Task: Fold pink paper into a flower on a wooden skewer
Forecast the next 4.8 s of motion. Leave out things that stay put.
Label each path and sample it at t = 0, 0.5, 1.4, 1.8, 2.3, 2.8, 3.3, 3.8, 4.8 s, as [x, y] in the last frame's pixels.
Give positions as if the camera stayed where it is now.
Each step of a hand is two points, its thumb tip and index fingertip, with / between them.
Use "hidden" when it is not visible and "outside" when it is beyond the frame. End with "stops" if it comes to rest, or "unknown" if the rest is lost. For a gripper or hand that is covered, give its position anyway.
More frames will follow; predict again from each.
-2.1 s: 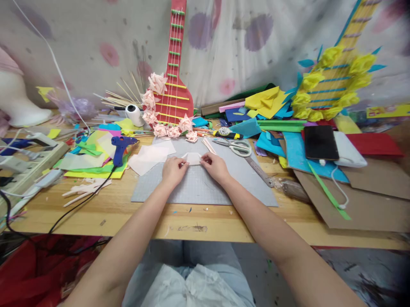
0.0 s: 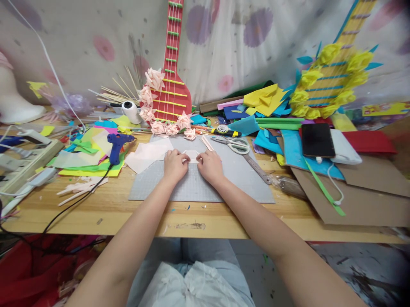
small pale pink paper piece: [193, 157] [192, 158] [193, 156] [195, 160] [198, 167] [198, 168] [191, 160] stops
left hand: [187, 160]/[189, 160] [182, 160]/[188, 160] [186, 147]/[183, 143] [194, 150]/[187, 147] [200, 159]/[199, 154] [201, 165]/[201, 153] [188, 155]/[187, 154] [186, 162]/[185, 156] [185, 158]/[184, 154]
right hand: [201, 161]/[197, 160] [202, 161]/[198, 160] [213, 154]/[211, 149] [214, 153]/[213, 149] [217, 151]/[218, 147] [222, 152]/[222, 147] [215, 152]/[213, 149] [199, 161]/[192, 154] [198, 158]/[199, 149]

